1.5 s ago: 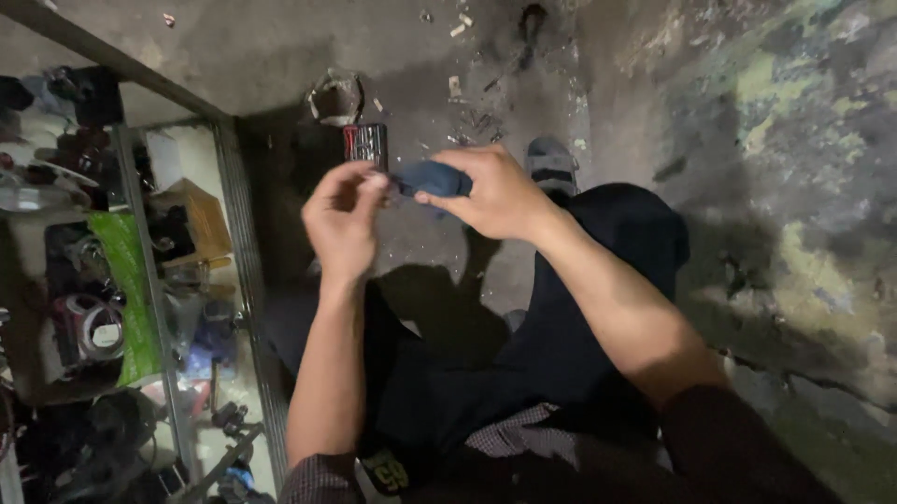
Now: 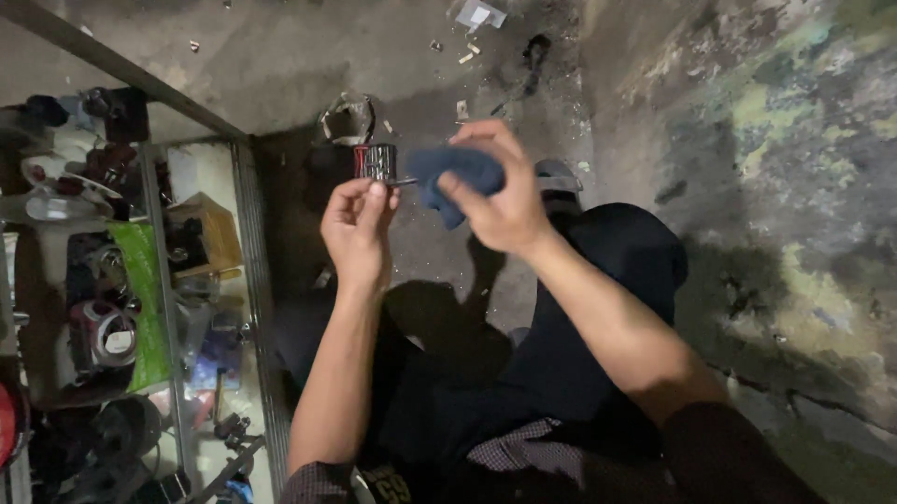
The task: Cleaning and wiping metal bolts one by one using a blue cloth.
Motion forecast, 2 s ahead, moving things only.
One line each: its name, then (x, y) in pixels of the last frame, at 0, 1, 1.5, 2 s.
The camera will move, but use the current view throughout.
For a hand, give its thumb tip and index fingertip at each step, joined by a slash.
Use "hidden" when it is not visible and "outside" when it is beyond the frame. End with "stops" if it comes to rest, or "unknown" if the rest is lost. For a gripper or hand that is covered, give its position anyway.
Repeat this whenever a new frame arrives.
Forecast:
blue cloth: (451, 178) (445, 193) (441, 193) (450, 174)
slender metal bolt: (398, 182) (399, 188) (415, 201) (413, 182)
left hand: (378, 195)/(372, 189) (379, 186)/(377, 171) (412, 201)/(400, 189) (404, 194)/(406, 185)
right hand: (448, 170)/(459, 143) (448, 168)/(446, 160) (428, 198)/(426, 174) (438, 180)/(445, 148)

